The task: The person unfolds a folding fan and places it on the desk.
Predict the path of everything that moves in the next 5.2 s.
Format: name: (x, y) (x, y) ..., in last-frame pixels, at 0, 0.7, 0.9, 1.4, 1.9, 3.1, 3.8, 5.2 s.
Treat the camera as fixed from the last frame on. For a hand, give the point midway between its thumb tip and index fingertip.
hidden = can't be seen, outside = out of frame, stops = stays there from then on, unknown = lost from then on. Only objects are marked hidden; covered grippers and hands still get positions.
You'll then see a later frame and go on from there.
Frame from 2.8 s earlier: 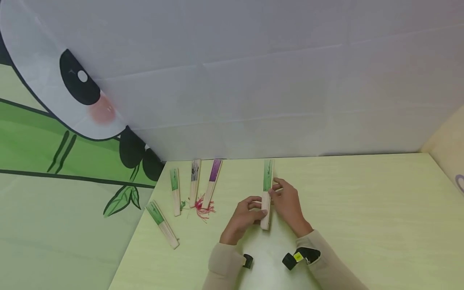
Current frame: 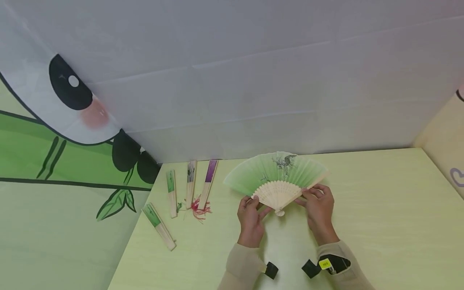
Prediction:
green folding fan: (278, 180) (284, 177) (290, 175) (311, 172) (332, 174) stops
left hand: (250, 195) (254, 196) (258, 197) (277, 194) (296, 192) (278, 192) (229, 186) (202, 199)
right hand: (300, 187) (311, 189) (318, 188) (342, 188) (360, 187) (368, 185) (315, 181) (245, 193)

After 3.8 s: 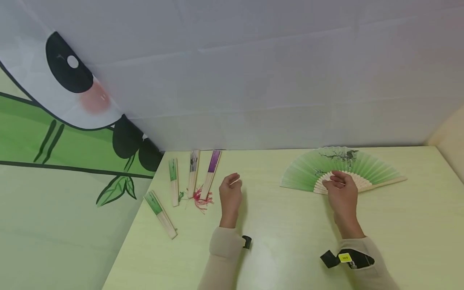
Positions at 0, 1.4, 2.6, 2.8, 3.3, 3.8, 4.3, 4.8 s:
purple folding fan with red tassel: (210, 174) (213, 174) (235, 172) (237, 171) (242, 163) (265, 154) (273, 154) (259, 169)
white folding fan with flowers and birds: (193, 173) (193, 173) (193, 173) (193, 173) (210, 175) stops
left hand: (232, 177) (204, 189) (225, 188) (227, 187) (221, 183) (225, 186) (224, 184) (235, 176)
right hand: (322, 176) (249, 185) (231, 175) (232, 174) (236, 168) (255, 160) (263, 159) (253, 173)

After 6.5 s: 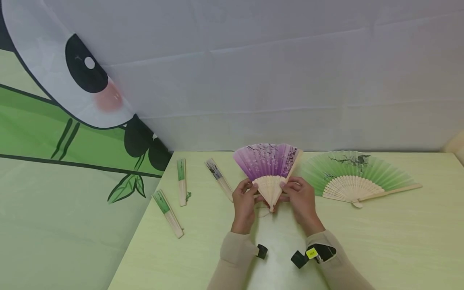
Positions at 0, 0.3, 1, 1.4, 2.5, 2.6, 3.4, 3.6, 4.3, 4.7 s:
purple folding fan with red tassel: (269, 175) (271, 172) (274, 168) (274, 167) (277, 171) stops
left hand: (250, 181) (249, 181) (245, 183) (244, 185) (246, 185) (248, 185) (240, 184) (233, 183) (203, 187) (194, 189)
right hand: (277, 181) (282, 181) (286, 182) (288, 184) (291, 186) (291, 186) (295, 189) (291, 187) (250, 183) (230, 184)

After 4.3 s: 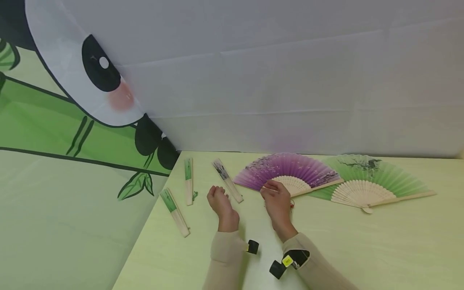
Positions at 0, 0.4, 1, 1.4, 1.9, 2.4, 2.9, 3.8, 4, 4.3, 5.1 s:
white folding fan with flowers and birds: (228, 180) (228, 180) (227, 179) (226, 179) (225, 180) (231, 180) (258, 187) (278, 184) (283, 185) (291, 187) (308, 190)
left hand: (210, 187) (202, 188) (192, 191) (196, 190) (208, 188) (226, 183) (251, 187) (261, 190) (264, 192) (269, 196) (276, 205)
right hand: (257, 185) (237, 185) (226, 186) (227, 187) (227, 191) (234, 194) (253, 188) (284, 189) (291, 191) (302, 195) (324, 207)

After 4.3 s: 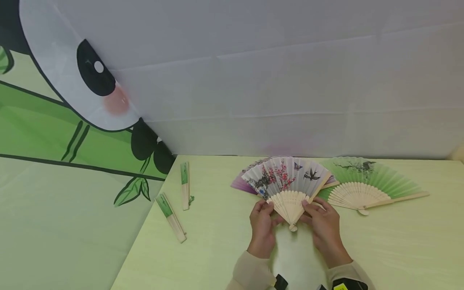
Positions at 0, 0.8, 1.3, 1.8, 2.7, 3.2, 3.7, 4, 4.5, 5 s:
white folding fan with flowers and birds: (288, 190) (305, 193) (311, 199) (314, 208) (320, 224) (321, 227) stops
left hand: (266, 199) (274, 209) (275, 217) (277, 227) (280, 242) (279, 247) (276, 251) (266, 240) (234, 214) (207, 205)
right hand: (298, 199) (321, 210) (329, 221) (330, 229) (338, 245) (342, 247) (357, 250) (358, 244) (330, 222) (295, 205)

